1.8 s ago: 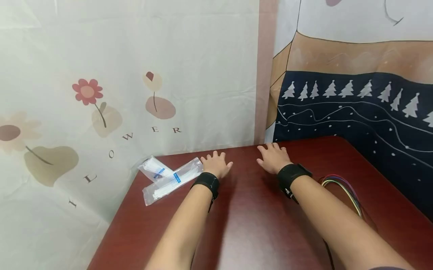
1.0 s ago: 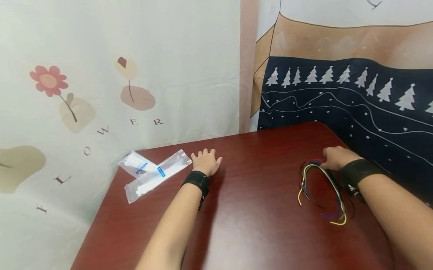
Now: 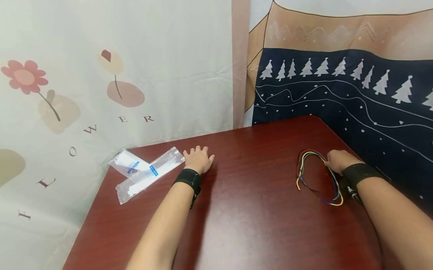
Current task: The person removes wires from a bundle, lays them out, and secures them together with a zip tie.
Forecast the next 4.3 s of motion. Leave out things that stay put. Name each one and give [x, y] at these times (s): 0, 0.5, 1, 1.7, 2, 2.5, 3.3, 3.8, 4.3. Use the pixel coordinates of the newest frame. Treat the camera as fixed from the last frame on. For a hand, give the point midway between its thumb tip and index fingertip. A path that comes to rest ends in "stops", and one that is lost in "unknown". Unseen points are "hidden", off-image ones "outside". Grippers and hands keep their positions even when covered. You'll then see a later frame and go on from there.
black wire: [319, 156] [325, 151] [328, 139] [327, 126] [328, 122] [328, 109] [250, 114] [237, 125] [238, 142]
red wire: [311, 150] [321, 143] [322, 135] [316, 147] stops
left hand: [211, 152] [212, 154] [214, 156] [213, 157] [213, 157] [213, 157] [235, 122] [230, 129] [228, 147]
right hand: [332, 166] [336, 154] [337, 142] [338, 137] [339, 129] [341, 116] [267, 124] [247, 132] [251, 144]

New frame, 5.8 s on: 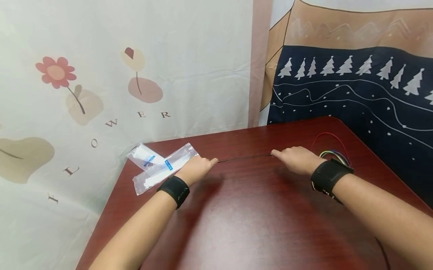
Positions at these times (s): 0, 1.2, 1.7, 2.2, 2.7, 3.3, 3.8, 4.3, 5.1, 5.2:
black wire: [245, 157] [237, 158] [237, 159] [236, 159] [235, 174] [235, 180] [234, 174] [236, 174] [239, 172] [239, 172]
left hand: [211, 165] [192, 172] [191, 171] [185, 177] [186, 183] [179, 186] [180, 188] [182, 193] [186, 187] [185, 186]
right hand: [280, 160] [281, 166] [285, 165] [288, 166] [289, 171] [293, 175] [288, 177] [288, 183] [321, 150] [326, 149]

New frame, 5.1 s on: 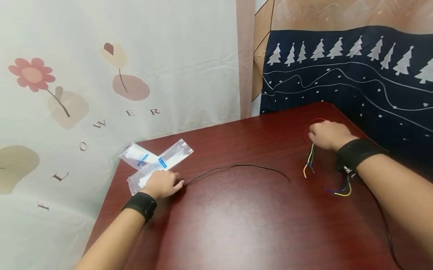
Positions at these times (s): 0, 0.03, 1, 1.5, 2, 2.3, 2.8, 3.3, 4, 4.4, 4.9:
red wire: [319, 119] [319, 119] [313, 101] [310, 94] [249, 111] [229, 124] [228, 125] [232, 129] [230, 144] [231, 153] [228, 158]
left hand: [180, 184] [179, 183] [182, 176] [183, 174] [206, 154] [217, 138] [218, 137] [223, 139] [230, 152] [228, 163] [213, 172]

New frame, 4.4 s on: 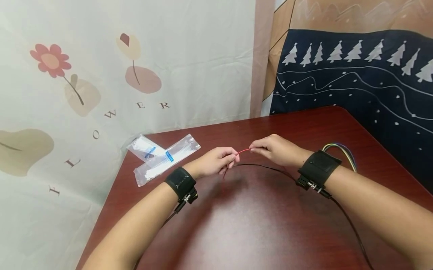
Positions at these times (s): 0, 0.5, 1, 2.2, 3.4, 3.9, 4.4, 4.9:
red wire: [244, 151] [240, 156] [235, 150] [236, 156] [235, 161] stops
left hand: [238, 161] [222, 169] [208, 166] [193, 166] [200, 174] [202, 173] [204, 168] [205, 168]
right hand: [252, 153] [260, 155] [266, 155] [279, 161] [272, 168] [288, 153] [359, 160] [361, 163]

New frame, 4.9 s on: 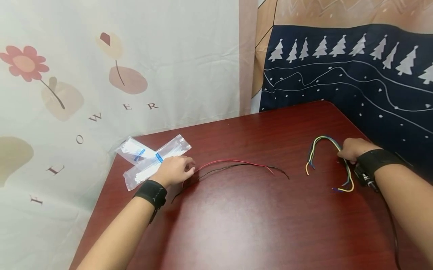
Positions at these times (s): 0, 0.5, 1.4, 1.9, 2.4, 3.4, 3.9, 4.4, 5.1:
green wire: [329, 138] [334, 130] [321, 100] [262, 111] [233, 122] [229, 133] [236, 130] [235, 137] [226, 140]
left hand: [195, 168] [194, 168] [194, 163] [216, 141] [226, 126] [230, 138] [217, 153] [204, 155] [191, 156]
right hand: [348, 157] [354, 149] [338, 109] [274, 117] [245, 127] [235, 135] [243, 134] [250, 142] [261, 148]

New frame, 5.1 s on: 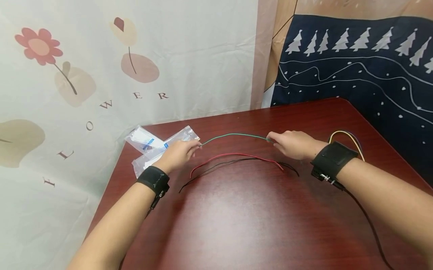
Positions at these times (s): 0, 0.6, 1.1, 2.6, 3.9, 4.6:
green wire: [237, 134] [236, 143] [235, 146] [237, 155] [242, 154] [242, 154]
left hand: [201, 149] [190, 153] [190, 154] [200, 169] [205, 157] [207, 156]
right hand: [273, 145] [279, 148] [279, 148] [277, 162] [371, 157] [368, 146]

